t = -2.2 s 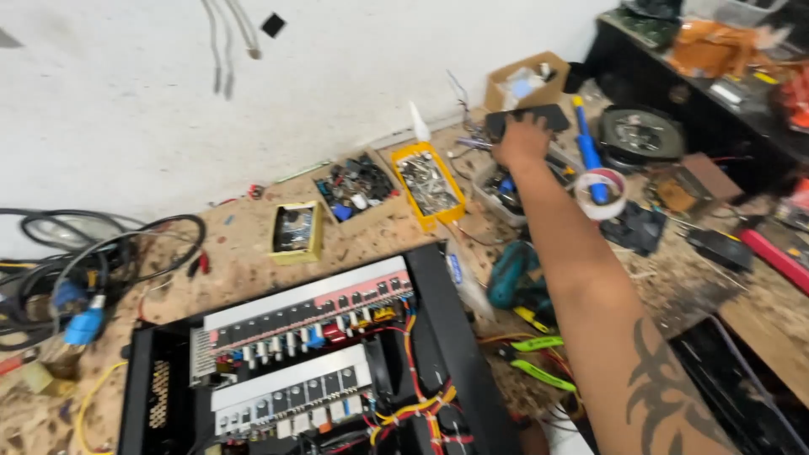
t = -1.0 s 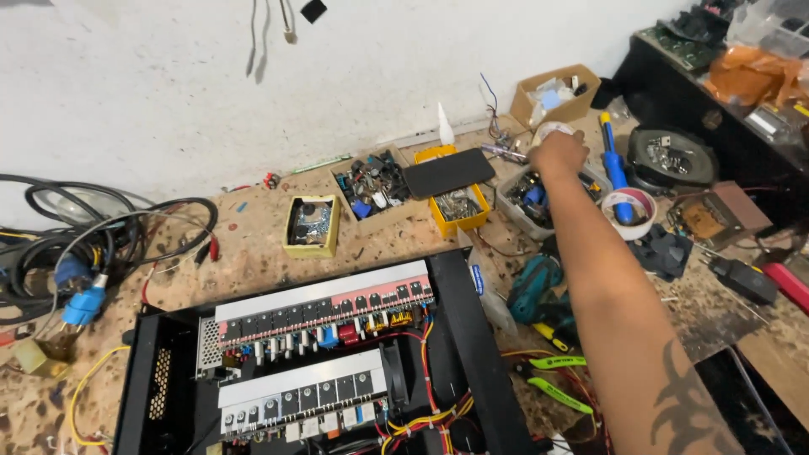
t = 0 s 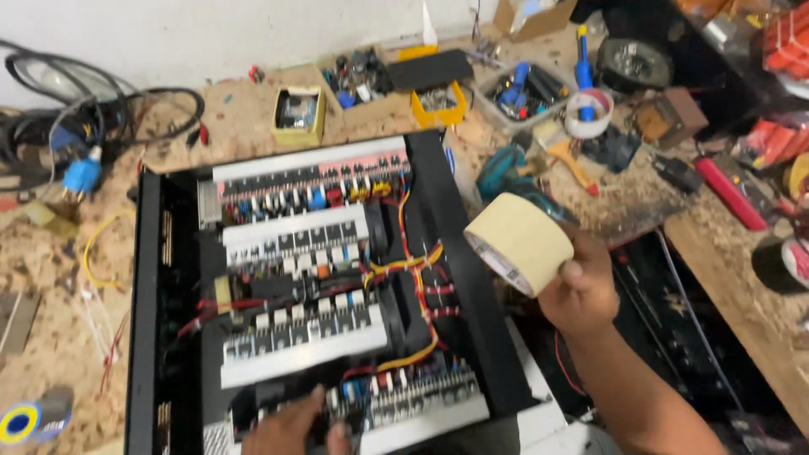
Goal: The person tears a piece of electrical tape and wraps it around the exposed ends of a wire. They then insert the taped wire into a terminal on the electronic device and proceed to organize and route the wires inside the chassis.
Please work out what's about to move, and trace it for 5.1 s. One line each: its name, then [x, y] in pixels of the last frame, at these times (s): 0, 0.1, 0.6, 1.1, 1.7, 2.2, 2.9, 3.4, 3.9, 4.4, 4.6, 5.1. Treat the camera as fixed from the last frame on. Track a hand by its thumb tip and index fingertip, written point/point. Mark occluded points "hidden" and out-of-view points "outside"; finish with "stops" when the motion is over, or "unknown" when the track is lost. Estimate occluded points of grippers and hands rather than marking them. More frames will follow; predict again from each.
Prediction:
roll of cream masking tape: [518, 244] [518, 304] outside outside outside outside outside outside outside outside outside outside
right hand: [571, 266]/[540, 223] [566, 339]/[541, 280] outside outside outside outside outside outside outside outside outside outside

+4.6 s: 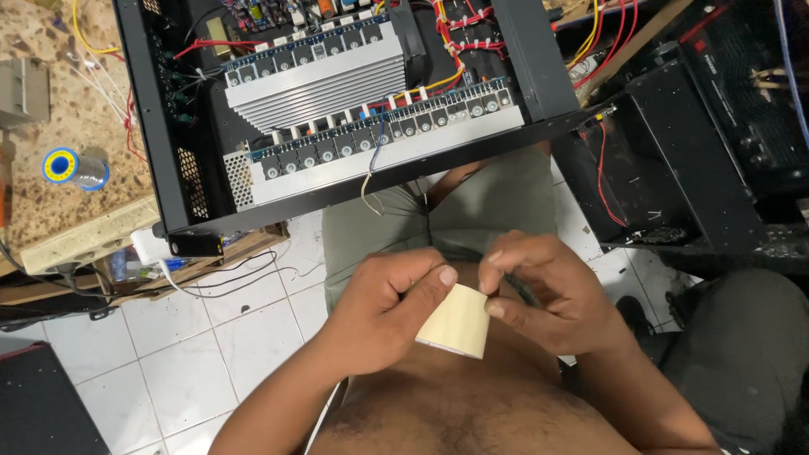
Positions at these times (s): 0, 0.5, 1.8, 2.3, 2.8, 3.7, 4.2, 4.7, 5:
roll of cream masking tape: [454, 320] [450, 318] [467, 233] [457, 233] [451, 233] [451, 235] [451, 238] [448, 238] [442, 238]
left hand: [452, 271]/[416, 307] [438, 261]/[429, 309] [478, 290]/[474, 274] [462, 284]/[467, 256] [465, 291]/[474, 256] [464, 287]/[475, 252] [467, 297]/[482, 251] [458, 290]/[466, 255] [460, 289]/[467, 254]
right hand: [493, 304]/[494, 265] [494, 295]/[492, 292] [522, 274]/[524, 270] [506, 289]/[532, 293] [489, 283]/[482, 284] [492, 270]/[495, 283] [511, 271]/[511, 294] [485, 270]/[490, 252] [489, 274]/[486, 261]

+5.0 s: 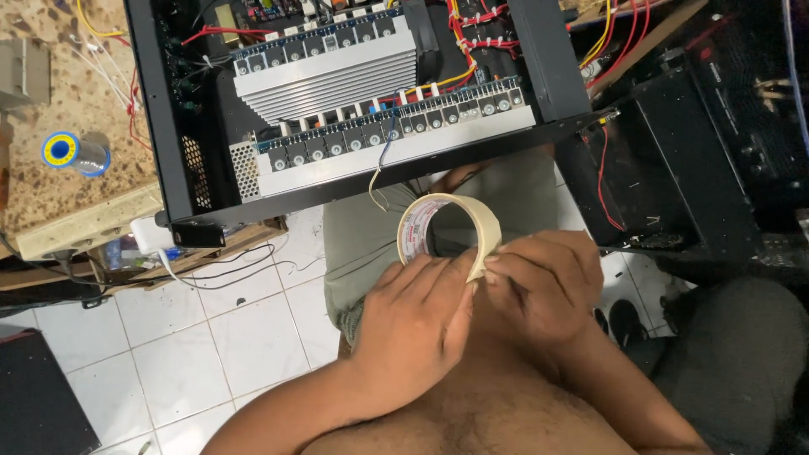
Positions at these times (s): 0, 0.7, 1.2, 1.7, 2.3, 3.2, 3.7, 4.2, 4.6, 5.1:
roll of cream masking tape: [449, 235] [437, 245] [426, 245] [438, 246] [456, 271] [729, 83] hidden hidden hidden hidden
small piece of masking tape: hidden hidden [463, 263] [468, 272] [543, 284] outside [728, 81] [590, 123] [480, 157] [498, 79]
thin blue and white wire: [377, 171] [377, 171] [377, 171] [377, 171] [377, 171] [377, 171] [377, 171] [383, 158] [387, 146] [357, 104]
left hand: [466, 287]/[473, 252] [455, 268]/[463, 251] [452, 267]/[451, 253] [453, 268]/[464, 249] [438, 241]/[460, 262] [391, 245]/[399, 230] [377, 181]/[360, 160] [374, 161]/[377, 151] [373, 140]/[384, 161] [350, 53]/[371, 64]
right hand: [495, 273]/[492, 260] [475, 260]/[475, 238] [477, 261]/[476, 267] [466, 268]/[472, 258] [550, 272]/[553, 275] outside unknown

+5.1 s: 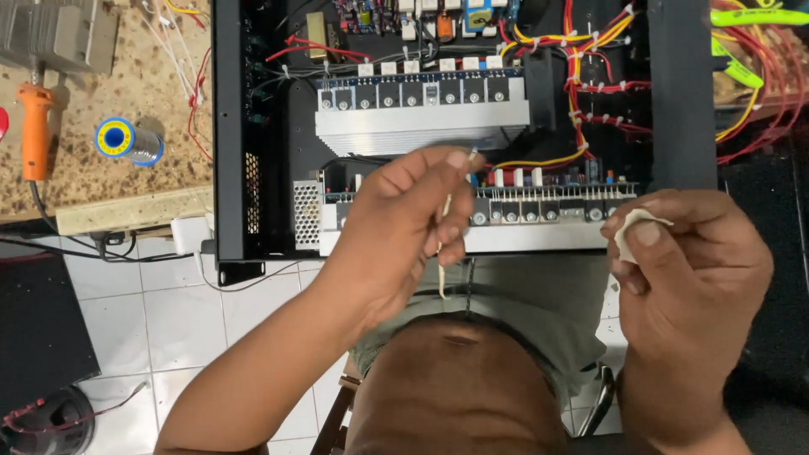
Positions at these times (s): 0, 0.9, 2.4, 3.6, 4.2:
small piece of masking tape: [632, 233] [498, 281] [473, 280] [461, 252] [467, 252]
thin blue and white wire: [447, 202] [471, 268] [469, 273] [464, 261] [469, 264]
left hand: [462, 163]/[480, 174] [454, 272]/[469, 261] [449, 280]/[463, 261] [430, 259]/[432, 230] [440, 264]/[434, 259]
right hand: [635, 216]/[640, 213] [508, 274]/[517, 207] [482, 270]/[504, 197] [488, 258]/[485, 246] [494, 262]/[493, 248]

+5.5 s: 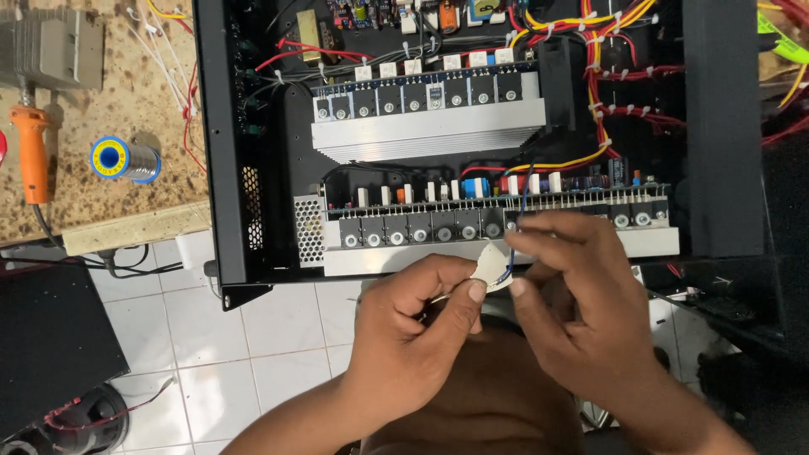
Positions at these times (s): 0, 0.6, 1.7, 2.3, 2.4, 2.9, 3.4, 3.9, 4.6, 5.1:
small piece of masking tape: [490, 265] [492, 270] [486, 254] [489, 262] [488, 262] [502, 285] [482, 293] [491, 273] [463, 244] [459, 244]
thin blue and white wire: [496, 283] [481, 285] [476, 279] [472, 281] [472, 281] [475, 282] [496, 266] [478, 276] [460, 252] [448, 259]
left hand: [480, 285]/[493, 288] [473, 297]/[481, 281] [478, 288]/[468, 286] [477, 285]/[476, 276] [476, 285]/[476, 276] [468, 289]/[478, 270] [462, 282]/[481, 280] [470, 283]/[471, 278] [451, 251]/[449, 229] [467, 261]/[440, 201]
right hand: [516, 283]/[513, 237] [513, 269]/[504, 229] [507, 272]/[515, 211] [508, 278]/[519, 209] [506, 279]/[519, 211] [510, 281]/[525, 235] [504, 297]/[504, 302] [502, 281]/[480, 246] [489, 251]/[493, 248] [488, 256]/[495, 253]

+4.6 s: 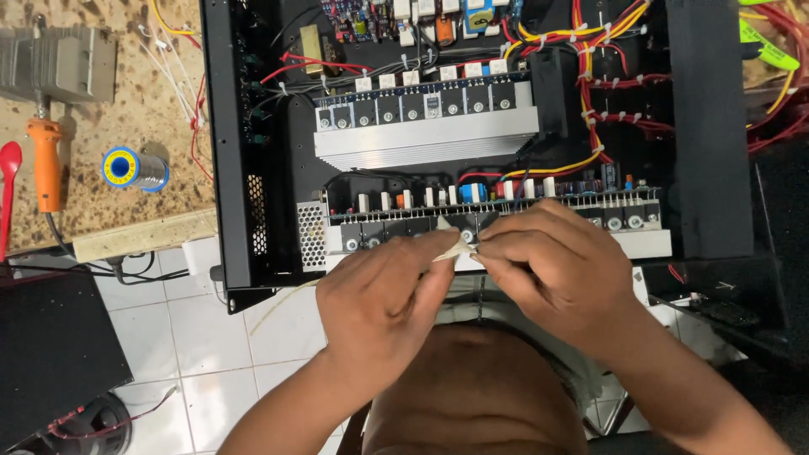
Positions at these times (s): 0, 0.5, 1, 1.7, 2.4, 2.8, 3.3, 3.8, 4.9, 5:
small piece of masking tape: [458, 246] [453, 247] [464, 247] [483, 259] [472, 266] [463, 251] [464, 253] [476, 266] [481, 259] [482, 261]
thin blue and white wire: [455, 254] [443, 261] [476, 259] [478, 263] [457, 261] [452, 254] [458, 255] [476, 267] [485, 260] [485, 262]
left hand: [446, 254]/[443, 231] [461, 263]/[435, 206] [448, 268]/[441, 213] [461, 272]/[467, 258] [458, 265]/[453, 272] [450, 255]/[443, 251] [451, 257]/[446, 243] [464, 281]/[462, 265] [465, 274]/[470, 261] [462, 273]/[473, 257]
right hand: [483, 252]/[487, 250] [482, 258]/[488, 254] [482, 262]/[470, 230] [504, 270]/[497, 262] [487, 239]/[479, 241] [495, 236]/[479, 244] [487, 243]/[482, 249] [480, 275]/[487, 254] [498, 265]/[487, 253] [495, 271]/[490, 256]

